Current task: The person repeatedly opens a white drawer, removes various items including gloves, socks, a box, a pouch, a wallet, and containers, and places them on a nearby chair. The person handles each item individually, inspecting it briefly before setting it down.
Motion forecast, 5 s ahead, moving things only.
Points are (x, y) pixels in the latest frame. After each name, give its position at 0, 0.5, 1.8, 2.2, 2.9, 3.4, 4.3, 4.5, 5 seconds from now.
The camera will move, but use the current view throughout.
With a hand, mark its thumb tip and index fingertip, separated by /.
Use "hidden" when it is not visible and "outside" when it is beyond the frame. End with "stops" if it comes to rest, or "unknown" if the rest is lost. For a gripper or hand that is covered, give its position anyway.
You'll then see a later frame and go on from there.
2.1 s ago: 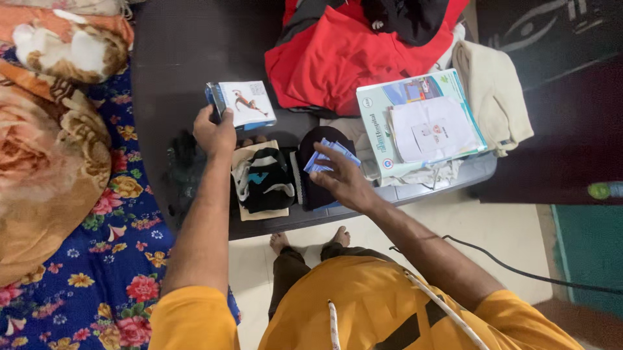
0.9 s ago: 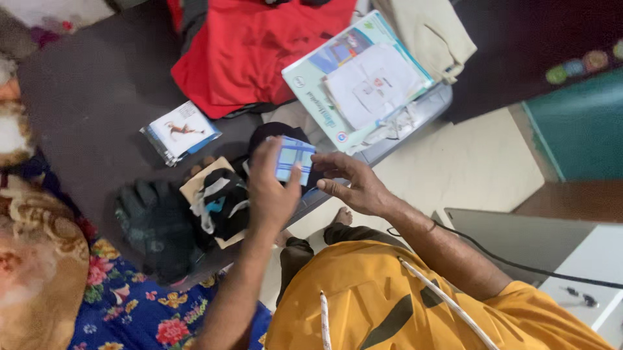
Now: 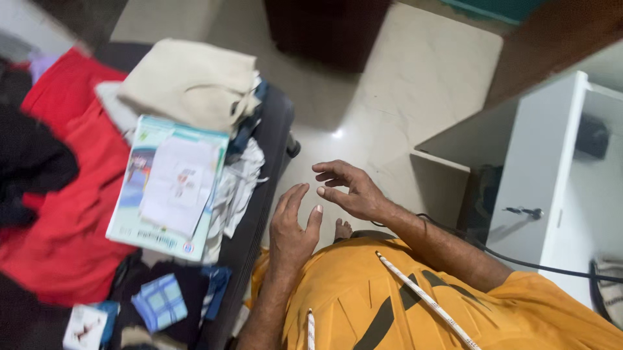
dark grey flat item in clear plastic packaging: (590, 137) (590, 137) (572, 136) (595, 128) outside (568, 27) (337, 70) (305, 96) (206, 198)
left hand: (317, 209)/(306, 185) (361, 144)/(362, 123) (528, 141)/(534, 125) (517, 138)/(522, 122) (465, 131)/(470, 115) (418, 105)/(419, 78) (321, 106)/(288, 99) (292, 136)/(263, 129) (196, 240)/(176, 230)
right hand: (321, 191)/(314, 170) (396, 125)/(405, 104) (581, 135)/(594, 157) (599, 128)/(622, 142) outside (606, 47)/outside (374, 43)/(358, 42) (342, 63)/(324, 61) (247, 156)/(233, 142)

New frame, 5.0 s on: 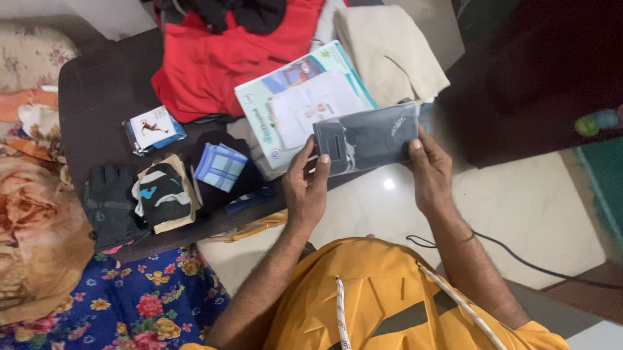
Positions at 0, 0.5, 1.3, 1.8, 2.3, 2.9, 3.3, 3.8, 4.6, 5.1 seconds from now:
dark grey flat item in clear plastic packaging: (367, 139) (230, 143) (199, 179) (75, 192) (33, 152) (84, 148) (55, 148) (24, 153) hidden hidden
left hand: (327, 156)/(314, 135) (226, 163)/(210, 144) (195, 209)/(176, 195) (99, 210)/(95, 194) (41, 164)/(30, 157) (83, 158)/(77, 153) (76, 162)/(59, 151) (189, 237)/(189, 204) (377, 266)/(393, 243) (462, 238)/(486, 228)
right hand: (415, 141)/(409, 122) (306, 140)/(302, 119) (264, 163)/(260, 143) (177, 189)/(179, 167) (119, 228)/(134, 203) (114, 239)/(130, 215) (116, 236)/(134, 211) (191, 226)/(203, 202) (431, 264)/(455, 250) (599, 246)/outside

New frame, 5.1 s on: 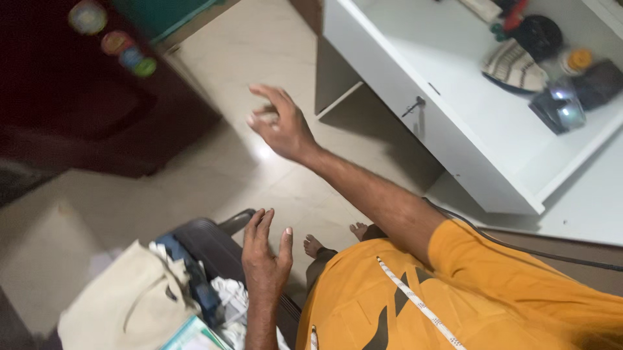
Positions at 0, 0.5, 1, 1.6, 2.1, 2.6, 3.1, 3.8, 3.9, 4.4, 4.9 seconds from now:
cream knit cap with brown stripes: (514, 67) (514, 67) (514, 67) (514, 67) (514, 67) (514, 67) (514, 67) (503, 72) (504, 71) (496, 77) (490, 79)
left hand: (288, 232)/(271, 211) (331, 173)/(323, 150) (399, 121)/(395, 100) (421, 53)/(431, 35) (426, 44)/(438, 29) (494, 59)/(504, 45) (517, 69)/(530, 48) (492, 68)/(482, 56) (496, 68)/(494, 61) (487, 75)/(485, 69) (494, 67)/(495, 45)
right hand: (251, 120)/(252, 87) outside outside outside (463, 297)/(470, 296) (447, 280)/(446, 278) (546, 134)/(551, 117) (521, 79)/(542, 72) (515, 80)/(540, 72) (506, 82)/(530, 73) (506, 79)/(516, 70)

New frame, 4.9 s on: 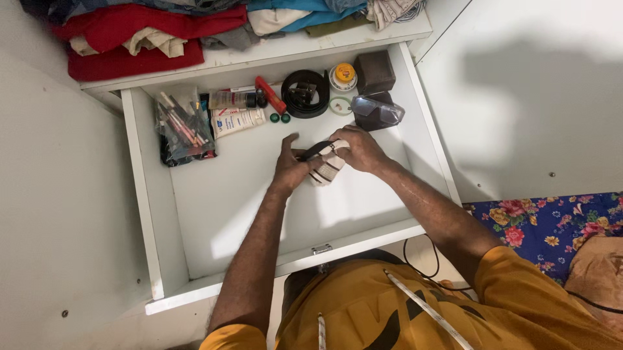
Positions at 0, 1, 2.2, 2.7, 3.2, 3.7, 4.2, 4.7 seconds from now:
cream knit cap with brown stripes: (326, 161) (331, 166) outside outside outside outside outside outside
left hand: (322, 161)/(296, 137) (328, 168)/(318, 158) outside outside outside outside outside outside
right hand: (336, 152)/(332, 140) (330, 160)/(327, 151) outside outside outside outside outside outside

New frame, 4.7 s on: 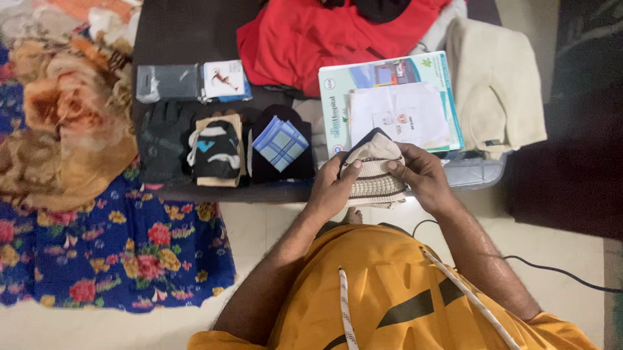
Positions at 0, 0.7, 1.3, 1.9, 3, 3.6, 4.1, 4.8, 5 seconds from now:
cream knit cap with brown stripes: (374, 170) (286, 212) (156, 239) (169, 201) (120, 129) (144, 34) (157, 32) (161, 36) (161, 36)
left hand: (358, 163)/(359, 156) (268, 208)/(277, 196) (141, 241)/(152, 230) (159, 220)/(164, 208) (110, 138)/(120, 132) (133, 42)/(136, 38) (150, 40)/(148, 32) (145, 52)/(135, 31) (143, 82)/(135, 55)
right hand: (391, 164)/(384, 149) (302, 221)/(292, 199) (176, 242)/(175, 224) (189, 206)/(192, 189) (123, 146)/(146, 129) (156, 49)/(166, 35) (171, 43)/(176, 32) (162, 53)/(166, 41) (148, 74)/(154, 58)

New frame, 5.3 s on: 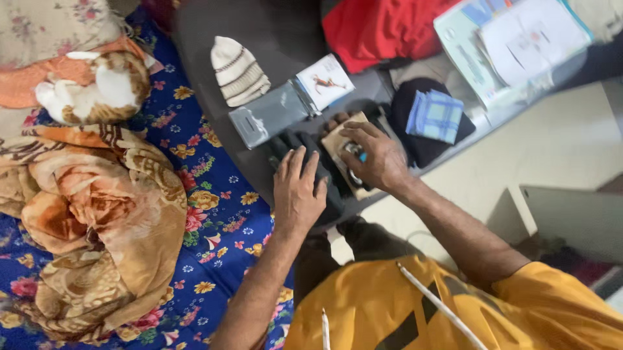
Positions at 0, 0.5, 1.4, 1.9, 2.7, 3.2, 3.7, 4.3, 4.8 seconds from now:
left hand: (324, 180)/(315, 153) (376, 219)/(374, 191) (564, 221)/(576, 194) (611, 204)/outside outside outside outside outside outside
right hand: (343, 155)/(344, 132) (408, 199)/(416, 178) (590, 205)/(603, 190) outside outside outside outside outside outside

